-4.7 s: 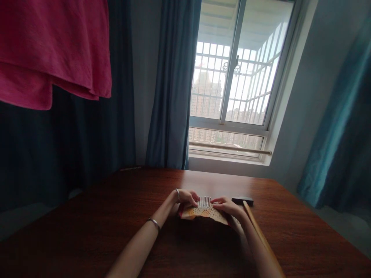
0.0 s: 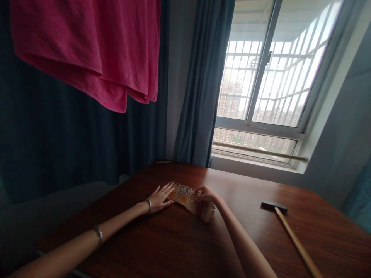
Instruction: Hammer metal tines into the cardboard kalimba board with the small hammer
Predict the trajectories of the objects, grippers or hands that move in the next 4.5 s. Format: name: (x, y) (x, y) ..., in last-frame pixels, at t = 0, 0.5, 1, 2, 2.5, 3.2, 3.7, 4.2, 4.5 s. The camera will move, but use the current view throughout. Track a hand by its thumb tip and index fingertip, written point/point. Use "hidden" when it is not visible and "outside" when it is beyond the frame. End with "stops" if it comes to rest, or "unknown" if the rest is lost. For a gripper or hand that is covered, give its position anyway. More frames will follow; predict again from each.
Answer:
torn printed cardboard piece: (188, 199) (191, 194) (191, 186) stops
small wooden-handled hammer: (288, 229) (288, 229) (287, 228) (184, 212) (187, 212) stops
bunch of thin metal tines: (185, 191) (186, 186) (185, 181) (185, 180) (185, 180) (186, 180) (186, 179) (185, 180) (190, 181)
left hand: (172, 201)/(175, 188) (175, 196)/(175, 185) (178, 189)/(173, 181) (163, 176)/(166, 179) (170, 178)/(173, 176) (182, 180)/(184, 180) (183, 179)/(184, 179) (185, 174)/(184, 175) (188, 185)/(187, 185)
right hand: (198, 198)/(197, 192) (270, 215)/(274, 208) (286, 234)/(287, 239) (189, 221)/(190, 218) (190, 198)/(190, 196) (192, 180)/(189, 181) (191, 181)/(190, 180) (192, 178)/(191, 179) (191, 185)/(191, 185)

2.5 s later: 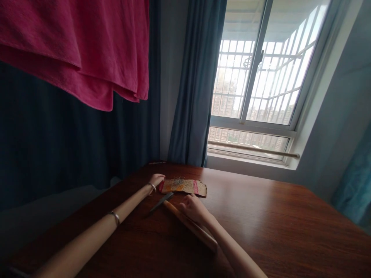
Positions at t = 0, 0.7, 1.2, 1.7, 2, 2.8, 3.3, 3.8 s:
left hand: (164, 180)/(167, 177) (177, 182)/(179, 181) (178, 180)/(178, 181) (179, 175)/(179, 176) (183, 186)/(181, 186) (177, 184)/(176, 184) (176, 180)/(177, 180) (178, 180)/(177, 181)
right hand: (184, 199)/(185, 198) (186, 181)/(184, 182) (186, 182)/(185, 181) (187, 179)/(186, 180) (185, 186)/(186, 187) (187, 181)/(185, 181) stops

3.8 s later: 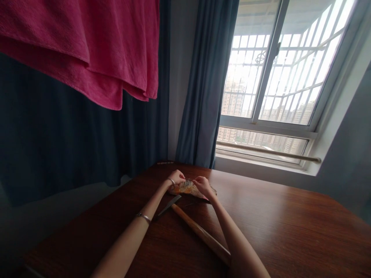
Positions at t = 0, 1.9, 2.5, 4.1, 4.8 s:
bunch of thin metal tines: (189, 184) (191, 186) (191, 187) (192, 201) (192, 201)
left hand: (186, 182)/(186, 182) (190, 192)/(186, 191) (189, 188)/(186, 188) (189, 200)/(188, 199) (185, 193)/(187, 190)
right hand: (194, 182)/(194, 184) (194, 192)/(195, 194) (196, 186)/(196, 187) (198, 204)/(200, 204) (210, 197)/(206, 198)

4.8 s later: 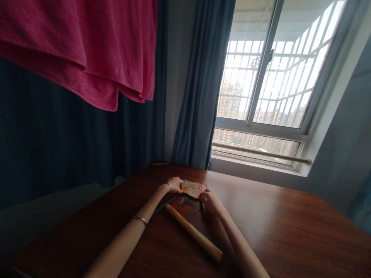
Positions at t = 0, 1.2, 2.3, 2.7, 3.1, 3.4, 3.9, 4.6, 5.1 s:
torn printed cardboard piece: (189, 188) (192, 186) (205, 184) (231, 200) (241, 218) (245, 221) (246, 220) (245, 221) (247, 223)
left hand: (179, 193)/(181, 191) (191, 182)/(191, 178) (205, 185)/(206, 183) (235, 201)/(235, 198) (245, 216)/(240, 211) (241, 214)/(238, 212) (241, 215)/(238, 207) (234, 229)/(236, 204) (227, 241)/(229, 237)
right hand: (203, 197)/(200, 199) (211, 195)/(208, 194) (229, 185)/(226, 183) (249, 194)/(249, 185) (262, 212)/(260, 207) (264, 215)/(262, 210) (262, 214)/(262, 210) (260, 218)/(259, 212) (264, 208)/(259, 203)

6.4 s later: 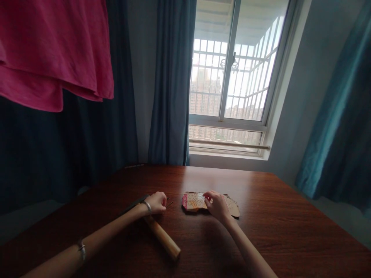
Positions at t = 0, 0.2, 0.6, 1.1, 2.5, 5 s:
single thin metal tine: hidden hidden hidden (199, 202) (203, 194) (199, 194)
left hand: (163, 208)/(164, 209) (156, 214)/(159, 214) (163, 210)/(165, 211) (197, 207)/(197, 207) (166, 204)/(160, 207) (201, 194)/(198, 193)
right hand: (207, 199)/(203, 198) (206, 200)/(202, 199) (205, 201)/(201, 200) (199, 202)/(198, 205) (204, 195)/(201, 196) unknown

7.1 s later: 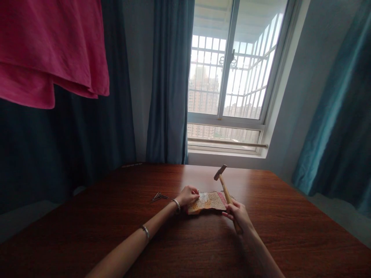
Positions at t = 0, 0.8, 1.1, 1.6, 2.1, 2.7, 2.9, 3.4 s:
small wooden-handled hammer: (227, 195) (221, 199) (220, 197) (214, 203) (215, 201) (213, 204) (214, 202) (211, 205)
right hand: (226, 206)/(227, 205) (222, 211)/(224, 213) (222, 206)/(222, 209) (220, 217)/(219, 224) (221, 215)/(220, 222) (220, 217)/(219, 224) (221, 216)/(216, 216) (217, 219)/(216, 209)

